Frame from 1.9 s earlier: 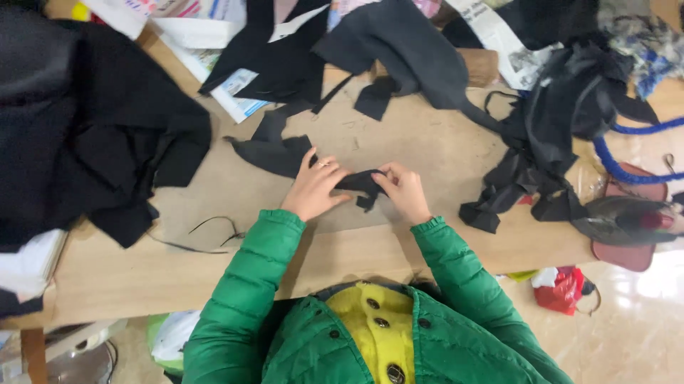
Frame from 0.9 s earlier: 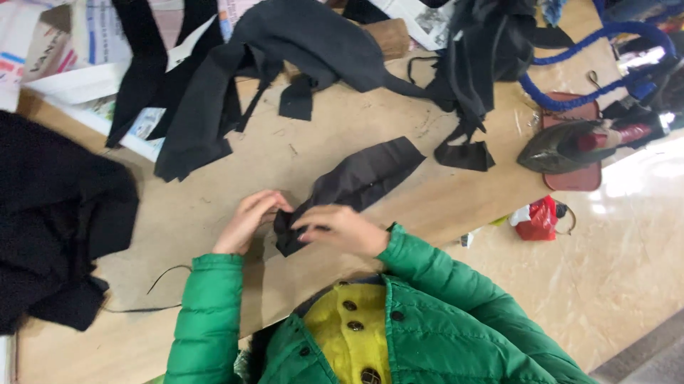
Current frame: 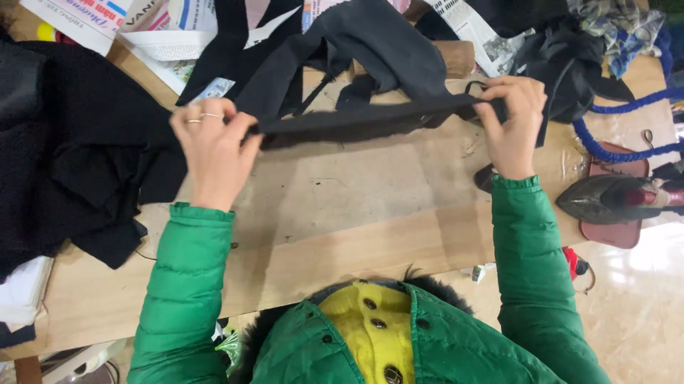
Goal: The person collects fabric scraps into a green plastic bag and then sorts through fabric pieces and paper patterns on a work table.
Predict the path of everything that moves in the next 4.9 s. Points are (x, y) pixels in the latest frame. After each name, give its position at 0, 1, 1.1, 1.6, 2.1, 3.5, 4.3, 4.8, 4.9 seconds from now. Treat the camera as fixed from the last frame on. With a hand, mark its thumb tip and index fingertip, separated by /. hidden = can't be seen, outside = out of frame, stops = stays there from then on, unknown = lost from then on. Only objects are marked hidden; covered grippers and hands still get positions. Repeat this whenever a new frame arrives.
leaf-shaped black fabric piece: (363, 121) (388, 145) (382, 146) (362, 127) (350, 169) (345, 163) (335, 170) (334, 181) (335, 182)
left hand: (261, 132)/(252, 129) (338, 159)/(347, 124) (315, 148)/(320, 125) (232, 131)/(243, 117) (237, 192)/(243, 186) (239, 156)/(231, 156) (231, 185)/(210, 172) (225, 197)/(210, 188) (230, 198)/(212, 187)
right hand: (473, 100)/(479, 100) (466, 176)/(463, 170) (482, 173)/(479, 168) (517, 129)/(510, 117) (449, 161)/(438, 150) (460, 139)/(464, 133) (451, 164)/(462, 149) (462, 163)/(468, 151) (461, 164)/(465, 153)

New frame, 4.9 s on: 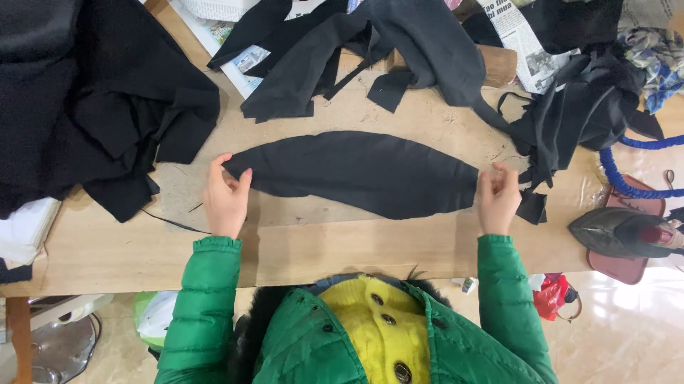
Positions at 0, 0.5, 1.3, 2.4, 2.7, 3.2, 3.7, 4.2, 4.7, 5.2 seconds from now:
leaf-shaped black fabric piece: (358, 173) (358, 173) (355, 157) (358, 157) (355, 159) (365, 159) (369, 155) (366, 159) (363, 158) (358, 148)
left hand: (248, 172)/(232, 158) (257, 189)/(263, 183) (261, 158)/(255, 160) (269, 161)/(259, 153) (235, 153)/(229, 154) (271, 163)/(261, 161) (258, 146)/(248, 151) (261, 156)/(255, 156) (266, 167)/(260, 160) (254, 126)/(244, 118)
right hand: (484, 176)/(490, 165) (409, 216)/(407, 210) (422, 154)/(419, 155) (441, 162)/(445, 153) (442, 161)/(445, 152) (477, 172)/(480, 165) (465, 178)/(479, 172) (465, 174)/(472, 170) (469, 169)/(473, 170) (492, 137)/(498, 130)

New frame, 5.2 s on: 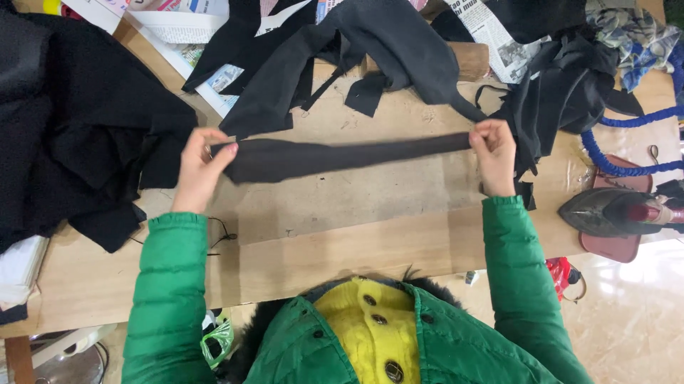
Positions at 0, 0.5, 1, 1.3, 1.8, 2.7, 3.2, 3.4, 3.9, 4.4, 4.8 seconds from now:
leaf-shaped black fabric piece: (342, 156) (354, 139) (352, 165) (343, 168) (333, 171) (337, 165) stops
newspaper pattern piece: (494, 35) (494, 35) (494, 35) (494, 35) (494, 35) (494, 35) (494, 35) (494, 35) (493, 38) (477, 31) (458, 40)
left hand: (234, 146)/(224, 138) (239, 164)/(231, 148) (257, 192)/(248, 194) (253, 206)/(234, 209) (239, 209)/(231, 203) (238, 194)/(226, 190) (338, 207)/(327, 173) (338, 208)/(329, 173) (341, 209)/(332, 175) (341, 211)/(331, 175) (338, 211)/(327, 176)
right hand: (473, 133)/(478, 126) (473, 142)/(482, 134) (468, 166)/(466, 158) (419, 151)/(412, 145) (373, 166)/(373, 157) (383, 142)/(387, 128) (374, 210)/(370, 174) (449, 171)/(462, 145) (495, 85)/(504, 61) (493, 46)/(501, 18) (497, 52)/(495, 36)

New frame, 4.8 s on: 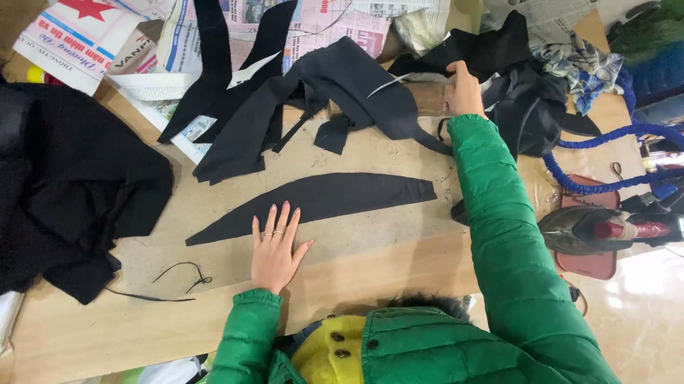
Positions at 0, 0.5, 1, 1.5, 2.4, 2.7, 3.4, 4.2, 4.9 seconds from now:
leaf-shaped black fabric piece: (315, 197) (315, 197) (315, 197) (315, 197) (313, 195) (315, 195) (313, 203) (326, 223) (303, 239)
newspaper pattern piece: (417, 77) (332, 178) (291, 221) (304, 213) (395, 92) (396, 99) stops
left hand: (311, 243)/(298, 210) (307, 238)/(275, 199) (265, 222)/(257, 216) (261, 223)/(253, 218) (245, 216)/(235, 212) (241, 217)/(229, 214) (241, 237)/(233, 241) (251, 255)/(252, 252) (330, 260)/(322, 211)
right hand: (452, 86)/(448, 73) (349, 186)/(350, 187) (355, 217)/(359, 202) (363, 179)/(366, 177) (423, 139)/(429, 128) (384, 183)/(389, 169) (389, 202)/(391, 196) (403, 227)/(398, 222) (377, 247)/(373, 240)

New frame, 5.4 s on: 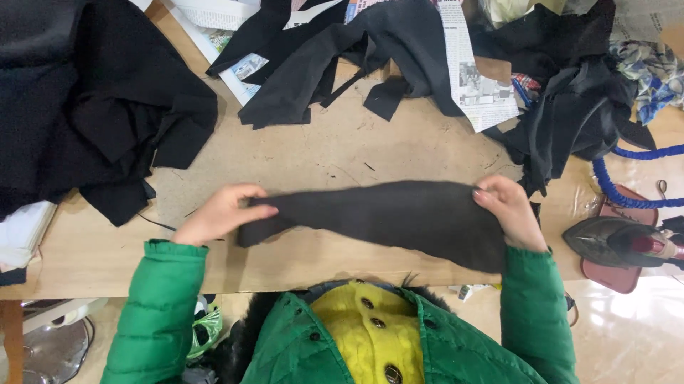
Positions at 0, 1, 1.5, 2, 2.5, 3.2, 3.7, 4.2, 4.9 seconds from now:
irregular black fabric scrap: (290, 83) (290, 83) (294, 79) (350, 136) (364, 156) (412, 207) (368, 190) (356, 193) (384, 215)
leaf-shaped black fabric piece: (385, 215) (344, 171) (347, 171) (294, 154) stops
left hand: (276, 214)/(276, 210) (231, 158)/(223, 151) (258, 105)/(247, 104) (378, 210)/(378, 196) (337, 170)/(346, 140) (327, 156)/(331, 154) (303, 166)/(303, 163) (301, 195)/(288, 177) (295, 213)/(297, 208)
right hand: (472, 194)/(474, 189) (439, 138)/(443, 130) (440, 164)/(448, 149) (371, 198)/(381, 170) (404, 203)/(416, 179) (489, 210)/(482, 216) (441, 181)/(448, 169) (386, 208)/(387, 200) (475, 200)/(474, 191)

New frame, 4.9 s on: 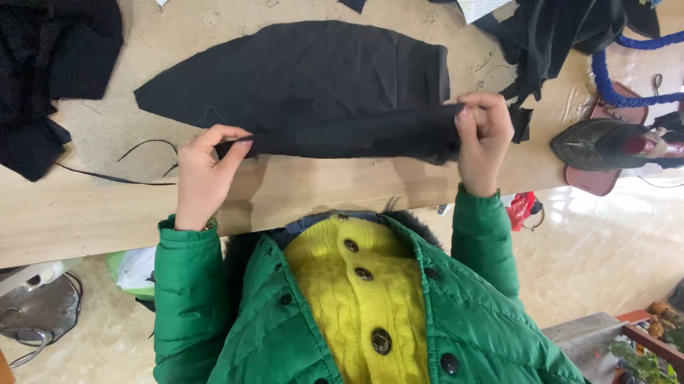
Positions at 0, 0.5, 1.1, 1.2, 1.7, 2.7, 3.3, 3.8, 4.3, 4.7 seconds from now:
irregular black fabric scrap: (358, 133) (313, 74) (319, 75) (317, 74) (312, 76) (371, 125) (380, 140) (321, 111) (323, 108) (324, 106)
left hand: (248, 140)/(250, 133) (211, 84)/(205, 87) (205, 88)/(199, 90) (199, 88)/(195, 90) (200, 96)/(195, 100) (362, 123)/(360, 120) (305, 123)/(301, 147) (223, 88)/(220, 111) (202, 122)/(196, 127) (189, 122)/(188, 133)
right hand: (465, 104)/(464, 92) (406, 20)/(405, 16) (414, 71)/(413, 76) (423, 77)/(422, 83) (400, 80)/(405, 88) (425, 125)/(419, 130) (452, 56)/(452, 55) outside (399, 152)/(405, 151) (394, 165)/(401, 164)

